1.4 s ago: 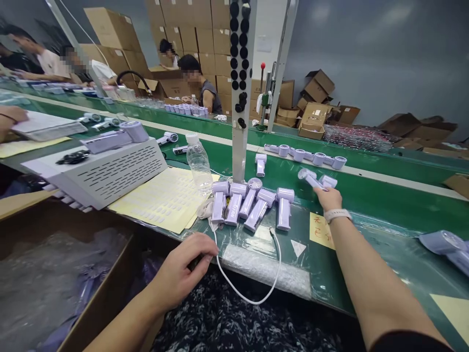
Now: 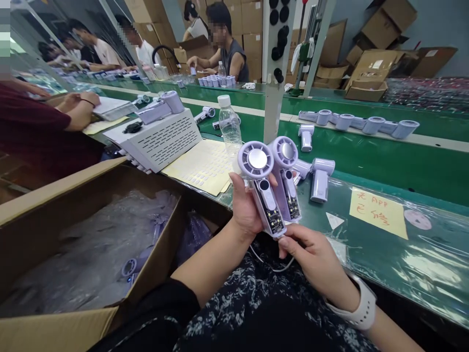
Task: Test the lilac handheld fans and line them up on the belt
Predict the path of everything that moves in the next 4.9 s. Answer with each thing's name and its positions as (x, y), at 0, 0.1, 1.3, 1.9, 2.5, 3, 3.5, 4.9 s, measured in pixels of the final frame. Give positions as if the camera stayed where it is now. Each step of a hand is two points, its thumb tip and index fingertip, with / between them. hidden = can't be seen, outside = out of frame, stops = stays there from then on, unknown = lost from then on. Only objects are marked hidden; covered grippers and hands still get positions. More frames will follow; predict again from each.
lilac handheld fan: (262, 186) (257, 184) (246, 191) (250, 191) (270, 178) (278, 193) (283, 196) (288, 194)
lilac handheld fan: (287, 176) (283, 174) (273, 176) (274, 178) (362, 192) (348, 202) (349, 204) (342, 210)
white charging cable: (278, 270) (277, 269) (275, 270) (283, 272) (305, 245) stops
left hand: (228, 166)/(274, 185) (231, 169)/(272, 189) (221, 188)/(263, 201) (233, 181)/(263, 191) (272, 192)/(280, 176) (294, 219)/(289, 200) (297, 223)/(292, 196) (301, 207)/(288, 194)
right hand: (279, 235)/(281, 252) (275, 235)/(279, 256) (288, 225)/(286, 249) (302, 224)/(296, 240) (356, 210)/(343, 201) (340, 218)/(330, 211) (339, 220)/(328, 216) (347, 213)/(331, 216)

